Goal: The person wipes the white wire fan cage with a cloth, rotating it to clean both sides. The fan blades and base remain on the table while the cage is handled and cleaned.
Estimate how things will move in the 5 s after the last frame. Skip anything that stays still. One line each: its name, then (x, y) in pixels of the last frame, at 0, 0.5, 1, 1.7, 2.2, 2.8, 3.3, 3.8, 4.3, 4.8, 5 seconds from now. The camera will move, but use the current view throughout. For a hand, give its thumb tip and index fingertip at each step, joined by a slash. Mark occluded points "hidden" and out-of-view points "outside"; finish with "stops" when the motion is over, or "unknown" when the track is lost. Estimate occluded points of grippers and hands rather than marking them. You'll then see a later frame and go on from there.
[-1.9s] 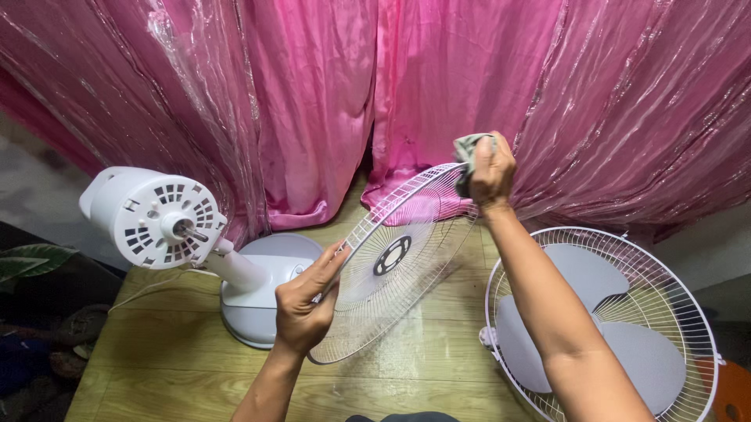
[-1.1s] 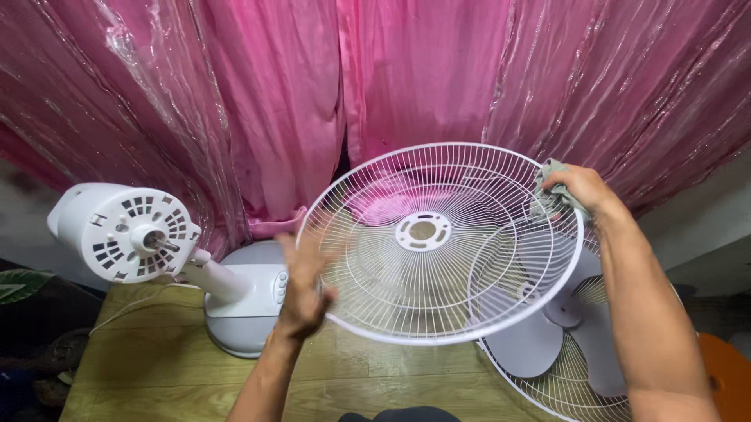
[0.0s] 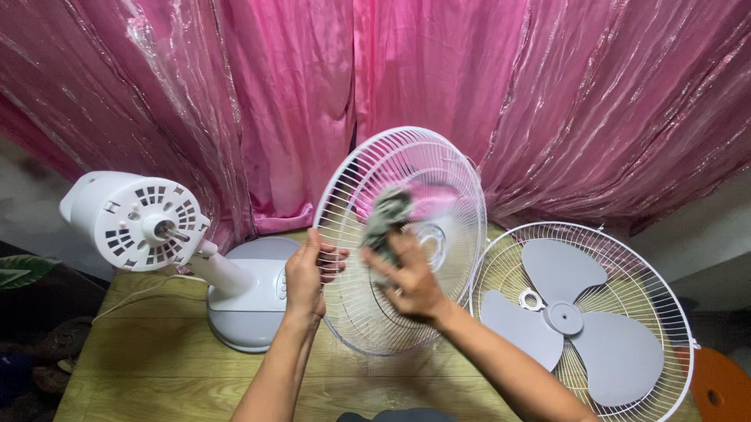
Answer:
white wire fan cage with open hub: (408, 243) (396, 231) (417, 231) (412, 232) (394, 228) (401, 225) (407, 219) (383, 219) (401, 218) (408, 226) (409, 222)
grey-green cloth: (386, 223) (436, 195) (348, 197) (383, 186) (421, 237) (425, 217) (396, 232) (433, 262) (411, 224) (443, 261) (422, 217)
left hand: (310, 232)/(329, 249) (274, 253)/(295, 263) (300, 251)/(321, 261) (299, 267)/(319, 275) (283, 265)/(301, 274) (286, 265)/(303, 277) (292, 268)/(311, 280) (269, 260)/(287, 272) (280, 262)/(298, 273) stops
right hand: (379, 276)/(368, 254) (434, 191)/(455, 160) (357, 216)/(339, 208) (392, 212)/(370, 193) (421, 238)/(420, 220) (428, 232)/(425, 214) (398, 230)/(396, 211) (445, 234)/(452, 228) (414, 239)/(411, 227) (431, 213)/(437, 214) (411, 224)/(427, 209)

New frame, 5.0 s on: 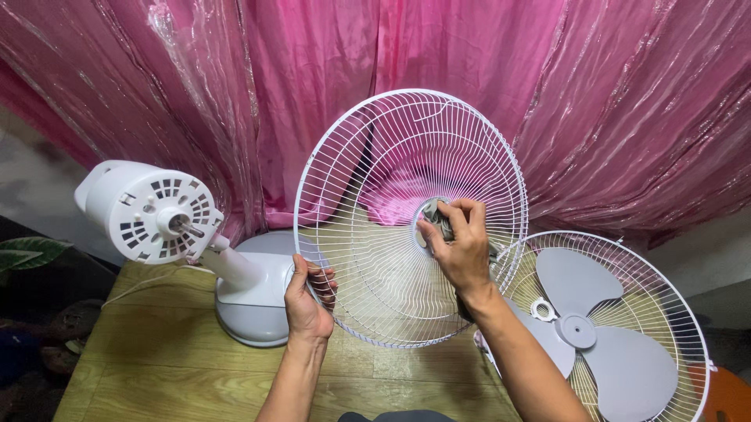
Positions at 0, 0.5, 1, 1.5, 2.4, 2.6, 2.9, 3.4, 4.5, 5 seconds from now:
white wire fan cage with open hub: (422, 222) (416, 221) (414, 221) (415, 214) (406, 218) (389, 210) (401, 214) (438, 222) (399, 215) (388, 217)
grey-green cloth: (438, 218) (464, 282) (464, 283) (479, 260) (448, 219) (465, 233) (453, 210) (388, 233) (350, 284) (365, 276)
left hand: (294, 257)/(312, 268) (290, 256)/(308, 268) (290, 256)/(309, 270) (289, 253)/(307, 265) (278, 256)/(296, 270) (270, 258)/(289, 270) (279, 254)/(300, 267) (310, 249)/(329, 262) (301, 262)/(323, 270) (314, 263)/(338, 269)
right hand: (426, 225)/(443, 209) (440, 212)/(444, 202) (438, 213)/(440, 205) (411, 238)/(413, 230) (444, 255)/(452, 218) (472, 254)/(466, 223) (483, 193)/(490, 170) (378, 251)/(393, 231) (346, 298)/(360, 276) (359, 278)/(376, 264)

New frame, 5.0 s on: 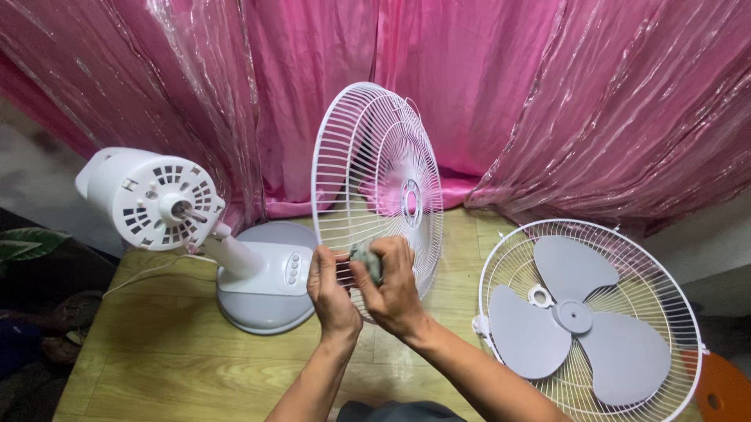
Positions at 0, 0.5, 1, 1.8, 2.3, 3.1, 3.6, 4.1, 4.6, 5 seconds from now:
white wire fan cage with open hub: (390, 202) (410, 234) (424, 243) (420, 233) (409, 230) (414, 237) (404, 242) (399, 249) (400, 232) (436, 217)
grey-green cloth: (366, 260) (390, 217) (414, 178) (428, 221) (409, 203) (464, 192) (487, 187) (445, 187) (468, 156) (356, 190)
left hand: (315, 248)/(339, 254) (360, 228)/(367, 248) (389, 210)/(380, 233) (387, 198)/(374, 224) (377, 194)/(366, 219) (366, 204)/(347, 231) (331, 223)/(315, 250) (373, 212)/(354, 222) (287, 214)/(302, 236) (303, 211)/(320, 229)
right hand: (361, 263)/(377, 248) (378, 234)/(395, 218) (406, 197)/(418, 186) (412, 244)/(429, 218) (397, 218)/(406, 194) (399, 162)/(416, 168) (500, 147)/(487, 164) (422, 125)/(430, 142) (466, 112)/(467, 107) (370, 211)/(353, 201)

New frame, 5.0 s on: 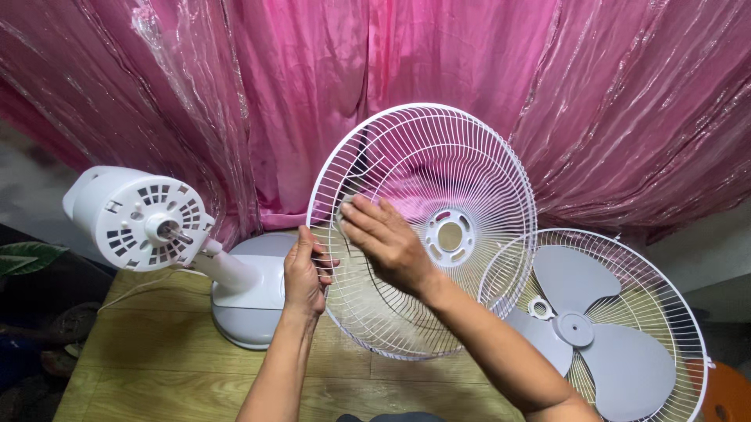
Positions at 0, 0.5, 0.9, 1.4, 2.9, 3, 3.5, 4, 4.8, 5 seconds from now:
white wire fan cage with open hub: (432, 233) (419, 233) (389, 218) (391, 225) (387, 255) (389, 255) (392, 258) (393, 256) (400, 259) (401, 260)
grey-green cloth: (349, 210) (417, 180) (414, 255) (487, 203) (380, 184) (329, 209) (451, 162) (382, 154) (445, 171) (358, 182)
left hand: (298, 230)/(315, 248) (285, 240)/(303, 260) (260, 244)/(279, 261) (256, 257)/(274, 277) (299, 210)/(303, 236) (307, 216)/(303, 228) (302, 222)/(305, 243) stops
right hand: (364, 230)/(346, 221) (414, 183)/(408, 182) (409, 272)/(405, 258) (504, 175)/(503, 161) (353, 219)/(379, 171) (312, 252)/(308, 216) (450, 155)/(454, 153) (375, 169)/(380, 164) (387, 170)/(391, 157) (360, 193)/(364, 175)

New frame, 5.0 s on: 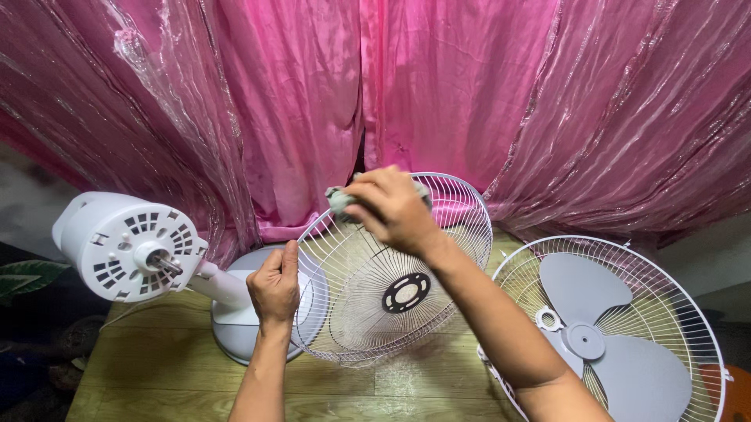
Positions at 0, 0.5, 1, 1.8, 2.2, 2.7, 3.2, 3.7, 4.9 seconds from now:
white wire fan cage with open hub: (397, 277) (385, 274) (386, 271) (384, 267) (389, 268) (390, 268) (385, 268) (390, 272) (424, 250)
grey-green cloth: (350, 200) (473, 216) (362, 210) (404, 215) (402, 198) (394, 245) (383, 268) (429, 163) (570, 192)
left hand: (294, 243)/(295, 265) (293, 236)/(298, 262) (304, 233)/(305, 255) (295, 235)/(297, 254) (306, 235)/(307, 260) (310, 231)/(309, 255) (304, 234)/(305, 259) (315, 245)/(312, 269) (314, 240)/(306, 237)
right hand: (352, 212)/(355, 193) (472, 195)/(483, 199) (352, 209)/(356, 206) (403, 221)/(406, 209) (403, 212)/(402, 198) (376, 258)/(375, 236) (367, 286)/(362, 268) (434, 171)/(437, 162) (546, 203)/(565, 172)

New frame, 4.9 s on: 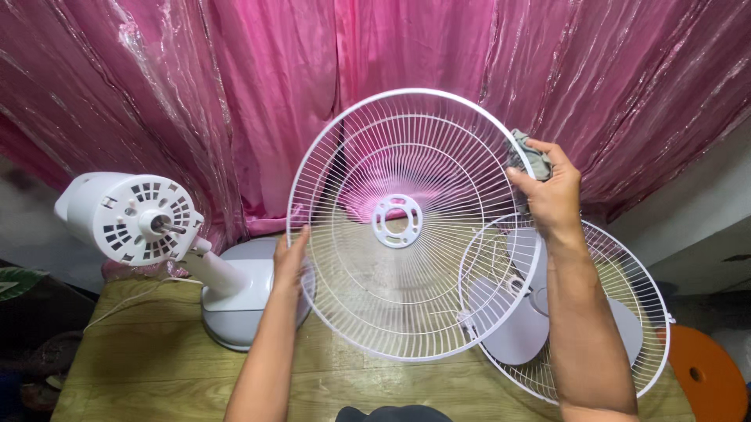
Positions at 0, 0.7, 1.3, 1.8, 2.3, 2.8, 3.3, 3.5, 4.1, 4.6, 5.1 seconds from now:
white wire fan cage with open hub: (408, 224) (414, 263) (423, 246) (427, 249) (396, 246) (391, 287) (390, 224) (393, 216) (408, 215) (410, 192) (414, 204)
grey-green cloth: (527, 158) (402, 202) (454, 178) (349, 244) (307, 173) (447, 219) (486, 237) (487, 236) (379, 187) (371, 245) (366, 244)
left hand: (307, 225)/(298, 226) (304, 245)/(314, 230) (318, 252)/(317, 234) (319, 259)/(331, 249) (298, 254)/(298, 235) (300, 270)/(302, 252) (287, 253)/(285, 237) (291, 250)/(291, 233) (303, 248)/(304, 225) (313, 240)/(312, 216) (316, 244)/(320, 220)
right hand: (508, 169)/(521, 142) (396, 221)/(389, 195) (470, 173)/(476, 160) (344, 284)/(331, 259) (303, 211)/(296, 200) (451, 197)/(460, 190) (492, 225)/(509, 217) (497, 227)/(515, 210) (347, 194)/(344, 167) (339, 272)/(331, 238) (364, 271)/(348, 251)

